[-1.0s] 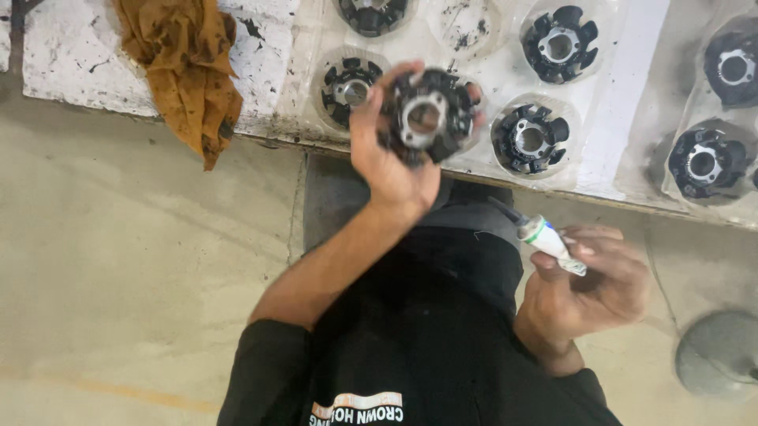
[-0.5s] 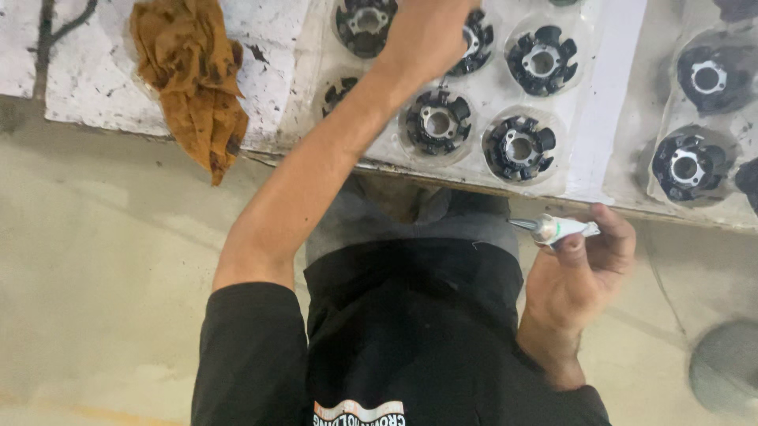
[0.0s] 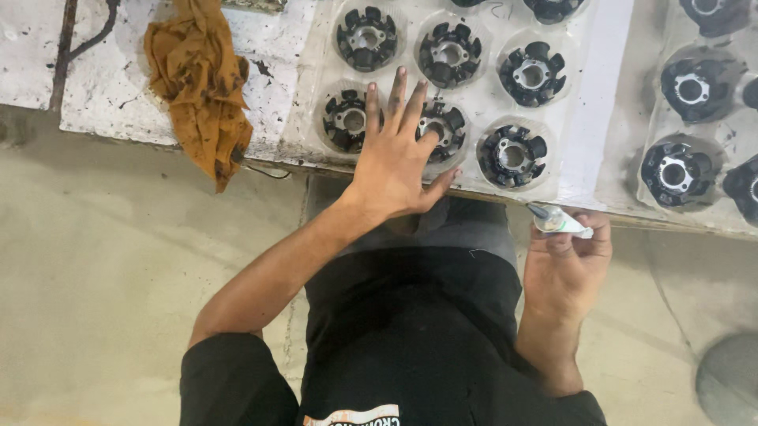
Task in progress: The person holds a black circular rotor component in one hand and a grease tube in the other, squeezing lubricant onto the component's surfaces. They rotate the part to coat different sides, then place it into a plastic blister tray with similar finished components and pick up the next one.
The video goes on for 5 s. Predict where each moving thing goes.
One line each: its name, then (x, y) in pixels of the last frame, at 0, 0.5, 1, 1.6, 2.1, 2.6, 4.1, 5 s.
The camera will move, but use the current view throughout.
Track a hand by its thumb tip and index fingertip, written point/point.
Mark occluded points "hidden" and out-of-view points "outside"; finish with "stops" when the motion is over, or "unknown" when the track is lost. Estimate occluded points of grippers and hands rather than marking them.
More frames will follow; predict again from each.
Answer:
white grease tube with nozzle: (559, 221) (524, 242) (486, 278) (487, 285) (490, 286) (501, 281) (559, 259) (583, 251)
black circular rotor: (435, 129) (424, 206) (409, 230) (415, 236) (416, 232) (410, 230) (437, 137) (425, 132)
black circular rotor: (513, 155) (513, 155) (513, 155) (513, 155) (513, 155) (513, 155) (513, 155) (492, 209)
left hand: (454, 173)/(431, 138) (418, 229)/(409, 176) (404, 250)/(425, 206) (411, 252)/(438, 215) (390, 240)/(424, 210) (370, 227)/(404, 194) (446, 109)/(442, 99) (494, 246)/(485, 201)
right hand: (565, 238)/(582, 225) (527, 255)/(551, 242) (487, 279)/(519, 291) (488, 287)/(513, 299) (497, 289)/(517, 300) (500, 284)/(532, 298) (565, 272)/(597, 272) (579, 267)/(603, 268)

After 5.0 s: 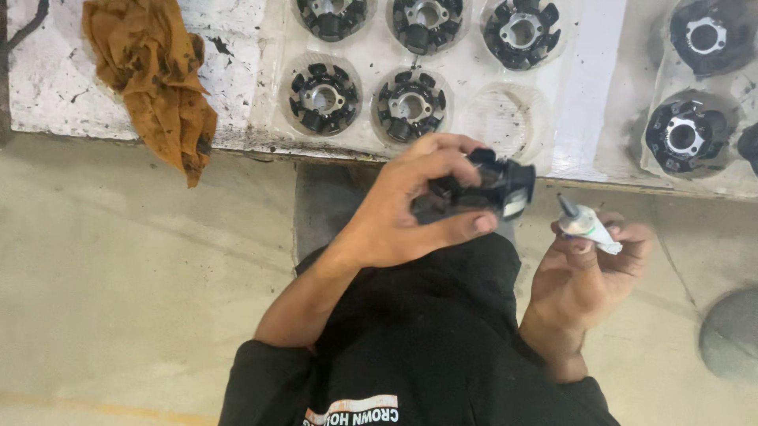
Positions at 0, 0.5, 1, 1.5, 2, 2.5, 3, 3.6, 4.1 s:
white grease tube with nozzle: (585, 225) (493, 256) (487, 257) (491, 258) (492, 259) (503, 253) (503, 236) (591, 248) (590, 248)
black circular rotor: (483, 189) (406, 192) (412, 211) (410, 206) (403, 199) (418, 203) (420, 183) (504, 129) (494, 129)
left hand: (487, 230)/(476, 180) (374, 202)/(411, 162) (401, 223)/(442, 190) (390, 212)/(434, 182) (358, 194)/(400, 166) (376, 190)/(419, 160) (375, 162)/(423, 138) (492, 120)/(521, 91) unknown
right hand: (580, 242)/(607, 241) (496, 257)/(531, 267) (491, 254)/(517, 270) (500, 257)/(523, 273) (501, 262)/(532, 275) (504, 253)/(538, 271) (512, 242)/(547, 255) (598, 265)/(631, 267) (599, 262)/(625, 270)

